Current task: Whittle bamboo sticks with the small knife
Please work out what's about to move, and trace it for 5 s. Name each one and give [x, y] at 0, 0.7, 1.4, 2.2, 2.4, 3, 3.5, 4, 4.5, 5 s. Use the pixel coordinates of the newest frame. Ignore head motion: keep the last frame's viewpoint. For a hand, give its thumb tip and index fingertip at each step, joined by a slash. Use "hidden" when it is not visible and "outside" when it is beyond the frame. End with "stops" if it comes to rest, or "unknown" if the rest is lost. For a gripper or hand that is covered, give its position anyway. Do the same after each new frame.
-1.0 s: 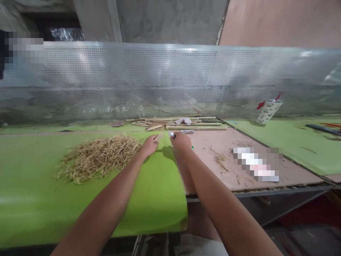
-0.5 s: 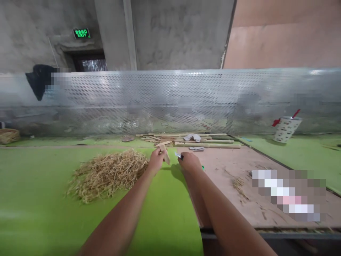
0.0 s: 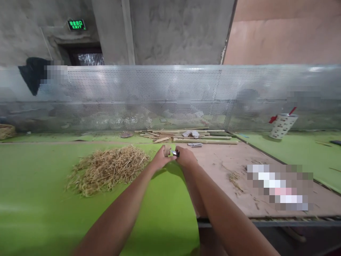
left hand: [175, 157]/[170, 150] [174, 156]/[173, 153] [175, 155]/[168, 158] [174, 158]/[172, 158] [174, 156]/[171, 159] [175, 157]/[172, 156] [173, 158]/[172, 157] [174, 155]/[172, 159] [176, 154]/[170, 160] [175, 157]/[172, 157]
right hand: [175, 157]/[175, 153] [174, 155]/[171, 149] [176, 154]/[174, 148] [173, 157]/[170, 151] [173, 155]/[171, 152] [175, 157]/[173, 146] [175, 156]/[173, 150] [176, 154]/[174, 152] [178, 153]/[176, 150] [175, 158]/[173, 151]

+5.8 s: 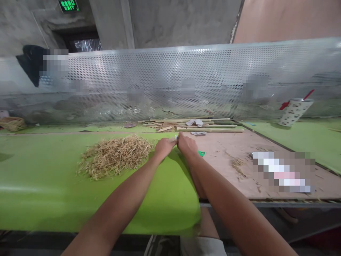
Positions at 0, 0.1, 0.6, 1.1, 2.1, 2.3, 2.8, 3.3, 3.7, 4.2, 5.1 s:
short flat bamboo piece: [174, 140] [174, 140] [173, 139] [173, 139] [173, 138] [174, 138] [173, 138] [168, 137] [171, 136] [169, 137] [167, 141]
left hand: [178, 141]/[172, 148] [178, 141]/[174, 147] [178, 146]/[176, 147] [177, 145]/[172, 148] [180, 145]/[177, 143] [179, 145]/[176, 143] [179, 141]/[173, 145] [173, 141]/[172, 139] [171, 139]/[168, 135] [168, 131]/[168, 134] [169, 133]/[170, 132]
right hand: [181, 141]/[179, 138] [179, 142]/[178, 137] [176, 146]/[172, 138] [176, 144]/[173, 137] [177, 145]/[174, 132] [177, 145]/[175, 133] [178, 142]/[175, 138] [184, 138]/[181, 133] [183, 139]/[182, 134] [183, 140]/[181, 137] [179, 133]/[182, 141]

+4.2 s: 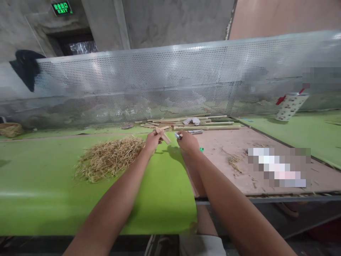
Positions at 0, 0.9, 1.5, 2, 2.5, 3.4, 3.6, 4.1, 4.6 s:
small knife with green handle: [180, 137] [177, 139] [171, 145] [181, 136] [184, 134] [173, 143] [172, 143] [172, 144] [173, 149]
short flat bamboo piece: [165, 137] [164, 141] [163, 140] [161, 138] [161, 143] [167, 145] stops
left hand: [164, 131]/[164, 134] [165, 133]/[166, 132] [162, 131]/[165, 132] [160, 130]/[163, 129] [161, 134]/[161, 136] [169, 135]/[171, 134] stops
right hand: [179, 140]/[178, 136] [175, 133]/[178, 141] [170, 139]/[171, 141] [181, 129]/[182, 140] [184, 128]/[184, 137] [172, 136]/[176, 142] [173, 136]/[176, 142] [173, 137]/[175, 143] [172, 142]/[176, 147]

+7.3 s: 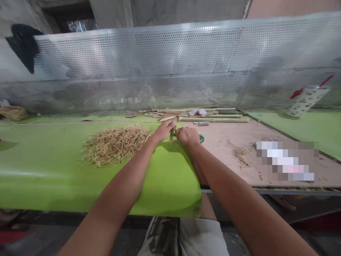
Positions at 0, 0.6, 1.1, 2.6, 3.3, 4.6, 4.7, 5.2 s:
small knife with green handle: [176, 134] [175, 132] [176, 133] [187, 123] [191, 121] [174, 129] stops
short flat bamboo piece: [172, 134] [170, 134] [171, 135] [163, 123] [165, 120] [175, 125] stops
left hand: [176, 123]/[175, 129] [174, 122]/[173, 127] [175, 123]/[176, 128] [160, 127]/[163, 123] [168, 126]/[168, 124] [181, 131]/[175, 135] [180, 131]/[173, 136] [180, 131]/[172, 136]
right hand: [176, 131]/[179, 136] [178, 127]/[181, 132] [176, 129]/[180, 134] [180, 121]/[183, 126] [189, 120]/[188, 122] [178, 132]/[178, 124] [178, 132]/[178, 124] [179, 131]/[178, 127]

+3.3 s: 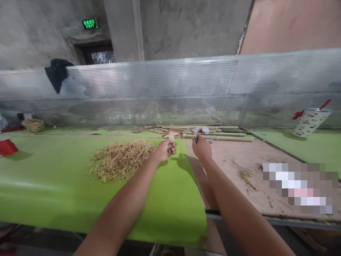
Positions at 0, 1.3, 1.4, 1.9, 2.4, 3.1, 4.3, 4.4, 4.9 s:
small knife with green handle: [196, 139] [180, 146] [180, 146] [180, 146] [183, 144] [182, 147] [183, 147] [183, 147] [184, 145]
short flat bamboo piece: [172, 137] [181, 142] [181, 142] [180, 143] [179, 145] [181, 142] [179, 148] stops
left hand: [174, 143]/[174, 142] [186, 148]/[181, 152] [186, 148]/[179, 153] [185, 149]/[177, 153] [186, 145]/[179, 152] [187, 149]/[182, 149] [186, 148]/[180, 157] [187, 147]/[179, 157] [186, 145]/[179, 154]
right hand: [194, 138]/[194, 140] [184, 149]/[184, 141] [184, 149]/[184, 141] [185, 148]/[183, 144] [186, 148]/[185, 143] [183, 151]/[181, 140] [185, 150]/[184, 149] [185, 150]/[184, 149] [185, 147]/[185, 146]

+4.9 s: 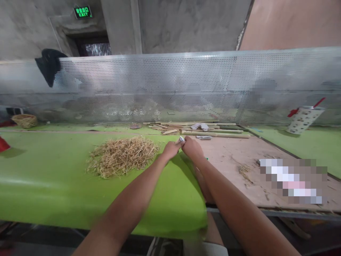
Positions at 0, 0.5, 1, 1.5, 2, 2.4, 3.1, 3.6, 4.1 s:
left hand: [186, 141]/[179, 150] [187, 145]/[181, 148] [185, 142]/[178, 150] [185, 145]/[179, 149] [186, 143]/[179, 150] [186, 141]/[179, 150] [187, 146]/[181, 148] [187, 142]/[178, 149] [178, 144]/[175, 138]

